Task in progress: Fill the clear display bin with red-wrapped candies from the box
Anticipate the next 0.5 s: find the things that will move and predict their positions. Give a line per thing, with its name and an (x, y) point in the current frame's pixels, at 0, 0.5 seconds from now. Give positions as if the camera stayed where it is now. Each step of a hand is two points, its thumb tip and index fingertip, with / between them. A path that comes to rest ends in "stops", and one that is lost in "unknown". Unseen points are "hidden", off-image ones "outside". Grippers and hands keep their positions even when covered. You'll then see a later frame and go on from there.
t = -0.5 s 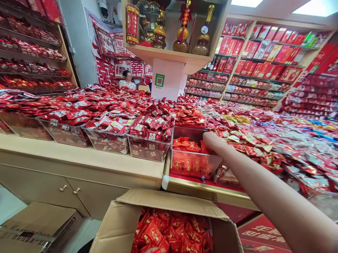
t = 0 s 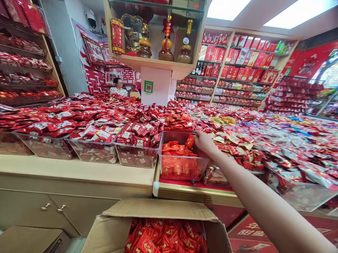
red-wrapped candy: (190, 142) (192, 133)

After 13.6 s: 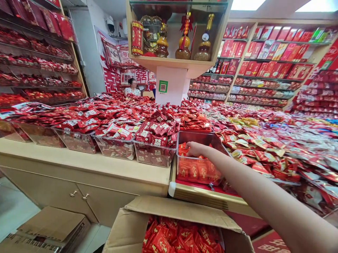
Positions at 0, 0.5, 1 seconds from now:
right hand: (183, 148)/(184, 151) (185, 179)/(186, 183) outside

